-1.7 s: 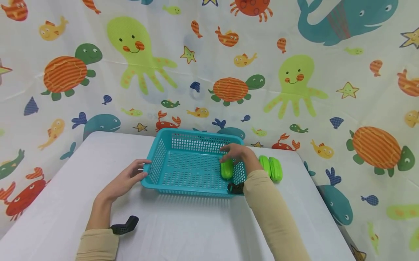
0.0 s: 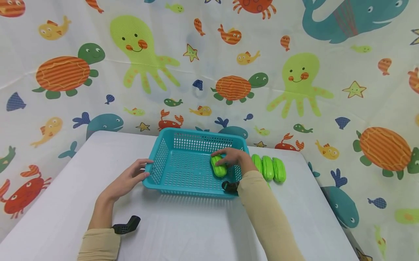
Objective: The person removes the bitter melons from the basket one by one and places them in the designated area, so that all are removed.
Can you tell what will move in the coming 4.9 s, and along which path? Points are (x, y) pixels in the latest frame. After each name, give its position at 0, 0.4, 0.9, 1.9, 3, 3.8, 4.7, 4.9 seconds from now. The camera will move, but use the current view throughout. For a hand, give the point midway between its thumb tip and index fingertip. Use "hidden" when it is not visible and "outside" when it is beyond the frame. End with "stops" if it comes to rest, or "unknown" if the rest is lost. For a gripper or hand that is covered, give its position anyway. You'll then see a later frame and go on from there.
green bitter melon: (219, 166) (219, 166) (219, 165) (218, 165) (230, 143) (252, 159) (282, 188) (283, 194)
right hand: (209, 162) (210, 161) (210, 161) (210, 160) (223, 139) (248, 153) (278, 184) (279, 188)

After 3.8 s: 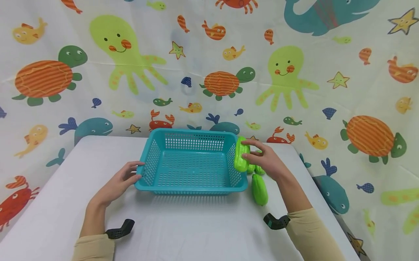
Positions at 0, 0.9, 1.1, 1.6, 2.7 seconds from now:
green bitter melon: (242, 154) (273, 182) (275, 187) (275, 191) (274, 190)
right hand: (238, 149) (269, 178) (271, 182) stops

